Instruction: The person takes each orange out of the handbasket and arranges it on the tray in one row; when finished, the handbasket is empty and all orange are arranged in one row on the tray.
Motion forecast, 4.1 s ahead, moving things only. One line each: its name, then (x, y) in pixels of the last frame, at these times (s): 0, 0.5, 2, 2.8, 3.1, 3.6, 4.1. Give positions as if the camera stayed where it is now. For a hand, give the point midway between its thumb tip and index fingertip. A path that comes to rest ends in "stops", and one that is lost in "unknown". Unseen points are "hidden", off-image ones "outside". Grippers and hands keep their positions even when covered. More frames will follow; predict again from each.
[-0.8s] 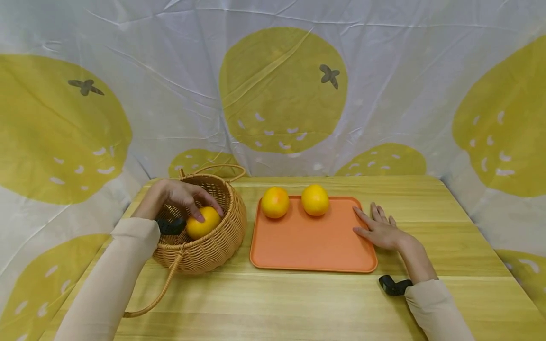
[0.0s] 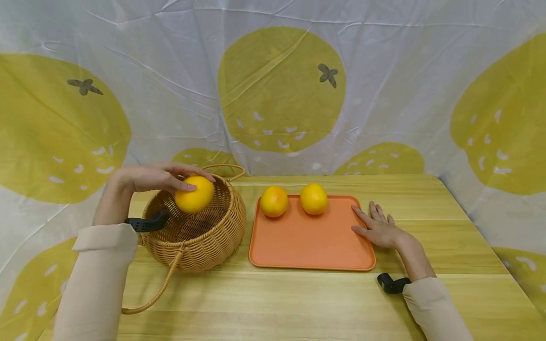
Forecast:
orange: (195, 194) (238, 176) (345, 204) (342, 201) (341, 201) (342, 199) hidden
left hand: (200, 186) (240, 164) (346, 191) (341, 190) stops

